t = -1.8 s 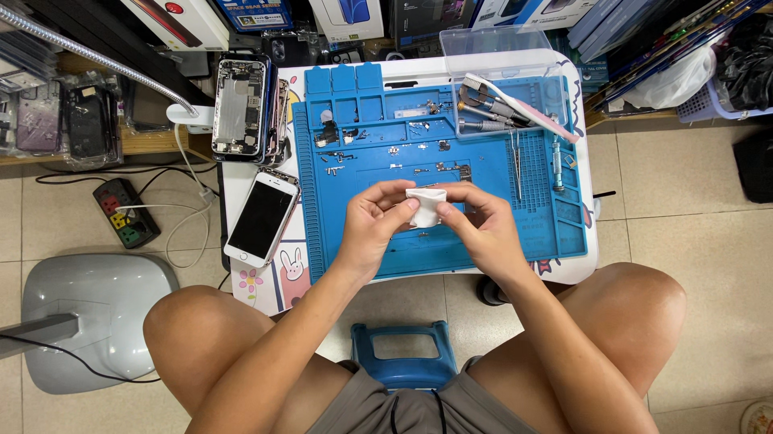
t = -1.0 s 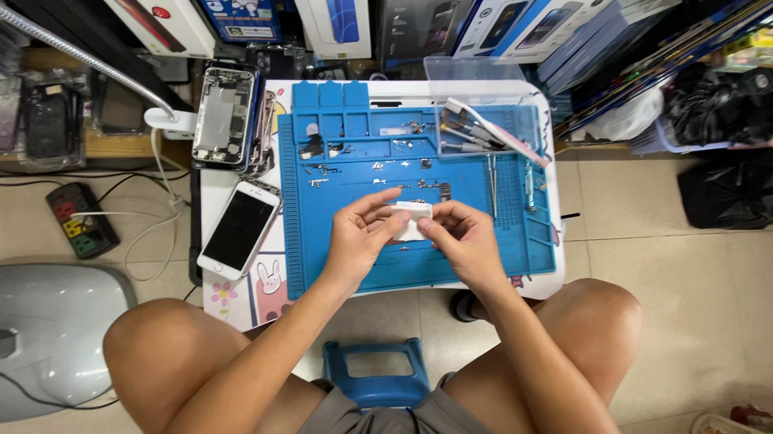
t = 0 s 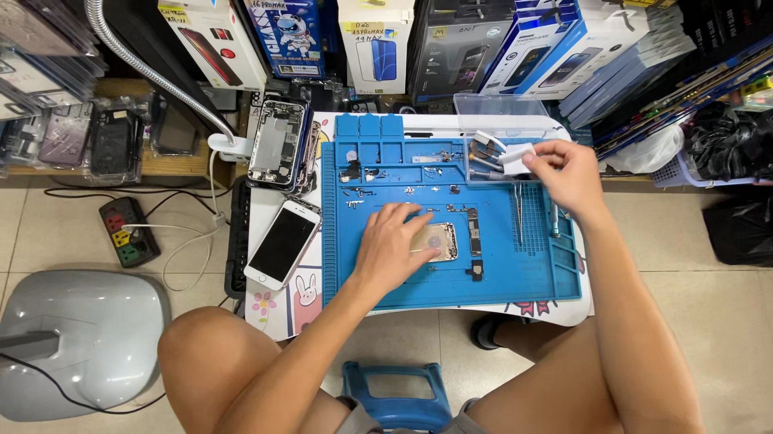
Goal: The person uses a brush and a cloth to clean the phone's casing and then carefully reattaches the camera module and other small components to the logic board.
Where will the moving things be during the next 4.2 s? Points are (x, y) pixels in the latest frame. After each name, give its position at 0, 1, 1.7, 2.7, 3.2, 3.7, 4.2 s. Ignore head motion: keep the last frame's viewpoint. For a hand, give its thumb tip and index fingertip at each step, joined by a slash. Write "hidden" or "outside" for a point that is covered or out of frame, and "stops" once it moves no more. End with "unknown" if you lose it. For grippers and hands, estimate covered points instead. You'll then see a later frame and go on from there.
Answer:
white cleaning cloth: (517, 158) (536, 140) stops
gold phone back casing: (417, 242) (425, 243) (418, 224) (423, 234) stops
pink and white toothbrush: (493, 141) (522, 159) (484, 211) (480, 208) (466, 210) (460, 214) (516, 177)
small round metal logo plate: (435, 241) hidden (419, 202) (424, 213) stops
left hand: (435, 250)/(430, 219) (432, 257)/(423, 230) (414, 206)/(431, 204) (432, 223)/(438, 227) stops
right hand: (529, 158)/(531, 150) (546, 172)/(548, 167) (510, 216)/(508, 199) (499, 211)/(496, 207) (484, 219)/(487, 208) (474, 218)/(476, 212) (532, 194)/(505, 205)

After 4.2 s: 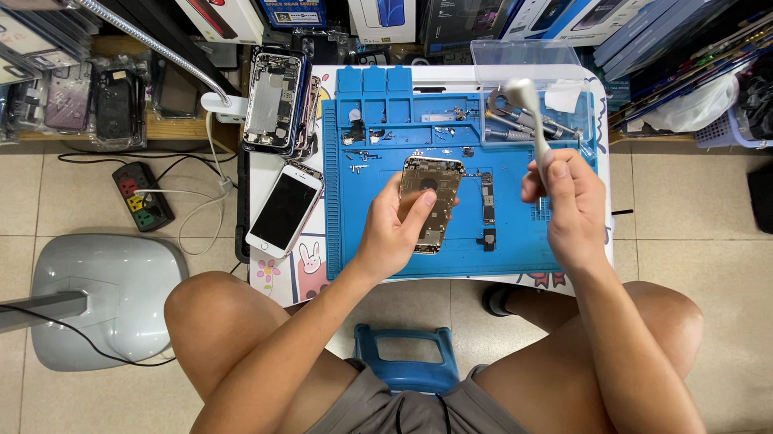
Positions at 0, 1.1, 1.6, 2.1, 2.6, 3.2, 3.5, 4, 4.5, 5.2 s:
gold phone back casing: (426, 205) (434, 208) (436, 213) (428, 206) (433, 210) (434, 217) (435, 217) (441, 218) (441, 218) (434, 196)
pink and white toothbrush: (539, 139) (453, 222) (464, 212) (483, 242) (451, 275) (485, 197) (480, 177) (518, 161) (533, 150) (513, 151)
small round metal logo plate: (429, 184) hidden hidden (472, 192) (452, 204) (448, 205) (447, 206) (468, 207) (459, 212) (423, 181)
left hand: (435, 194)/(437, 188) (436, 215)/(440, 205) (432, 218)/(440, 209) (431, 213)/(421, 155) (441, 204)/(444, 203) (442, 213)/(442, 214) (448, 215)/(448, 215) (453, 216)/(460, 208) (454, 220)/(453, 218) (417, 186)/(414, 191)
right hand: (556, 159)/(524, 171) (458, 207)/(449, 190) (459, 208)/(452, 206) (480, 193)/(472, 200) (472, 215)/(462, 219) (466, 193)/(462, 195) (458, 206)/(457, 205) (476, 204)/(475, 208) (488, 181)/(486, 177) (491, 175)/(497, 172)

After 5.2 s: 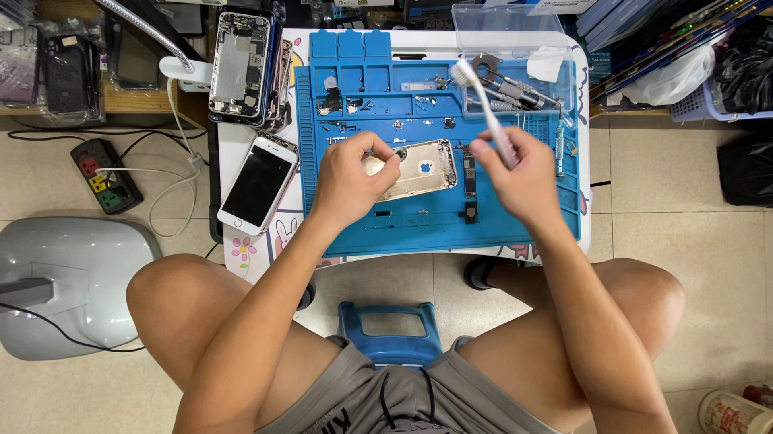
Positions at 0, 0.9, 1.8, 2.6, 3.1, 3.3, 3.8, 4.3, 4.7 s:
pink and white toothbrush: (493, 121) (550, 119) (556, 117) (546, 106) (542, 126) stops
small round metal logo plate: (401, 154) (406, 180) (400, 185) (418, 176) (417, 183) (420, 190) stops
metal tweezers: (530, 141) (530, 141) (530, 141) (477, 164) (445, 178) (453, 177) (442, 178) (446, 182) (446, 185)
left hand: (395, 159)/(393, 164) (400, 186)/(393, 186) (399, 190)/(395, 192) (416, 183)/(415, 167) (416, 187)/(412, 180) (416, 191)/(411, 190) stops
right hand: (471, 147)/(477, 144) (553, 134)/(548, 128) (553, 137)/(565, 130) (504, 125)/(509, 125) (449, 183)/(426, 171) (439, 184)/(417, 178) (432, 188)/(409, 179) (438, 194)/(416, 185) (441, 197)/(419, 188)

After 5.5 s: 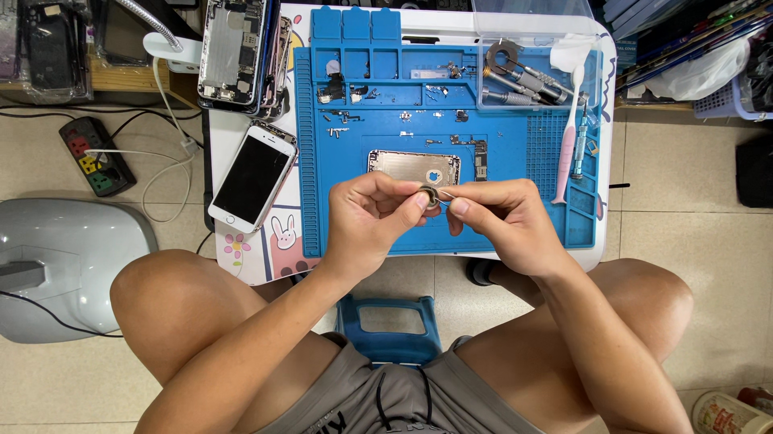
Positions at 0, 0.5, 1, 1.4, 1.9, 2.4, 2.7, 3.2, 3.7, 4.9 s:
metal tweezers: (465, 204) (462, 203) (463, 206) (460, 207) (461, 208) (462, 208) (464, 208) (468, 219) stops
left hand: (428, 198)/(423, 189) (430, 201)/(425, 190) (431, 204)/(427, 192) (430, 205)/(427, 193) (429, 207)/(418, 194) (431, 206)/(402, 203) (432, 206)/(400, 208) (424, 204)/(389, 211) (423, 198)/(387, 213) (424, 203)/(383, 217)
right hand: (454, 203)/(431, 188) (454, 204)/(434, 185) (453, 209)/(432, 191) (450, 211)/(429, 196) (453, 212)/(432, 199) (456, 215)/(436, 197) (457, 216)/(436, 197) (457, 218)/(437, 198) (447, 218)/(437, 199) (450, 214)/(438, 211)

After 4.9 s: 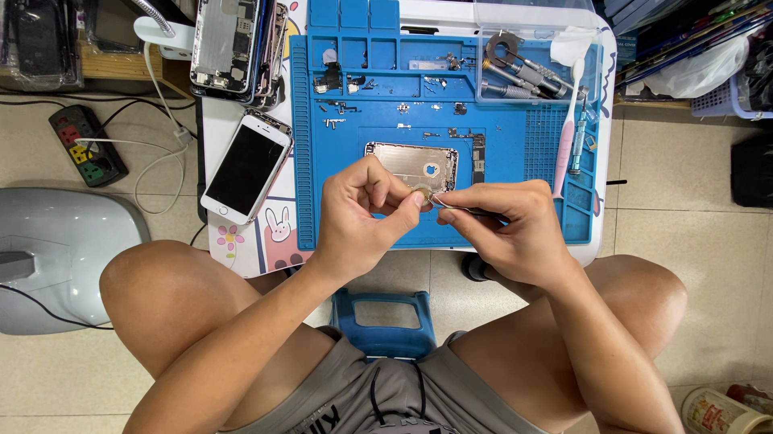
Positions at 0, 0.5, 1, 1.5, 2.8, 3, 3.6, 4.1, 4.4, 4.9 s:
metal tweezers: (466, 211) (461, 213) (467, 212) (468, 213) (460, 216) (458, 216) (453, 215) (450, 215) (448, 213) (453, 218)
left hand: (420, 195)/(378, 209) (417, 197)/(377, 213) (416, 193)/(373, 205) (420, 198)/(376, 208) (417, 197)/(373, 217) (413, 195)/(369, 221) (415, 195)/(368, 232) (414, 196)/(366, 228) (413, 195)/(360, 220) (419, 201)/(369, 219)
right hand: (447, 207)/(435, 203) (448, 202)/(429, 204) (447, 206)/(433, 199) (449, 209)/(434, 203) (443, 208)/(431, 210) (439, 208)/(429, 207) stops

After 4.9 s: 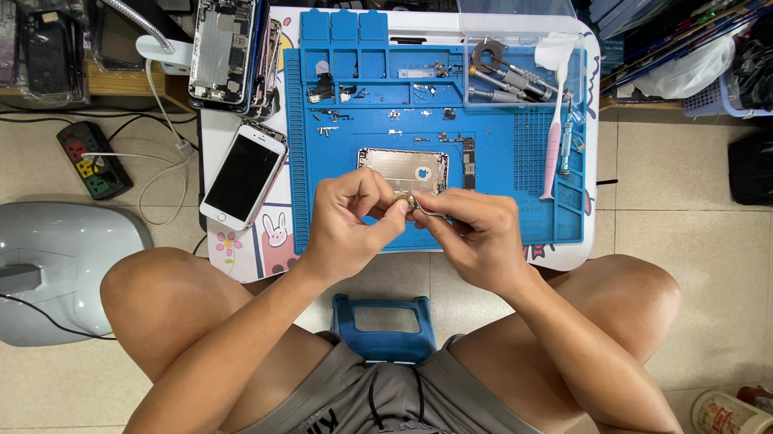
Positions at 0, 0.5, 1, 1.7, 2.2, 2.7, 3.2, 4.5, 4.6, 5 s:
small round metal logo plate: (405, 200) (402, 196) (404, 195) (403, 186) (405, 189) (406, 190) (413, 186) stops
metal tweezers: (440, 216) (434, 215) (440, 213) (437, 202) (423, 202) (445, 203) (460, 198) stops
left hand: (407, 201)/(359, 219) (404, 197)/(362, 216) (403, 196)/(372, 204) (405, 192)/(399, 176) (410, 194)/(417, 177) (412, 197)/(417, 177) (413, 192)/(417, 169) (411, 195)/(422, 175) stops
right hand: (421, 205)/(407, 202) (419, 207)/(405, 203) (422, 201)/(409, 199) (423, 193)/(413, 184) (435, 190)/(417, 187) (424, 195)/(412, 197) (430, 190)/(421, 178) (434, 201)/(419, 193) stops

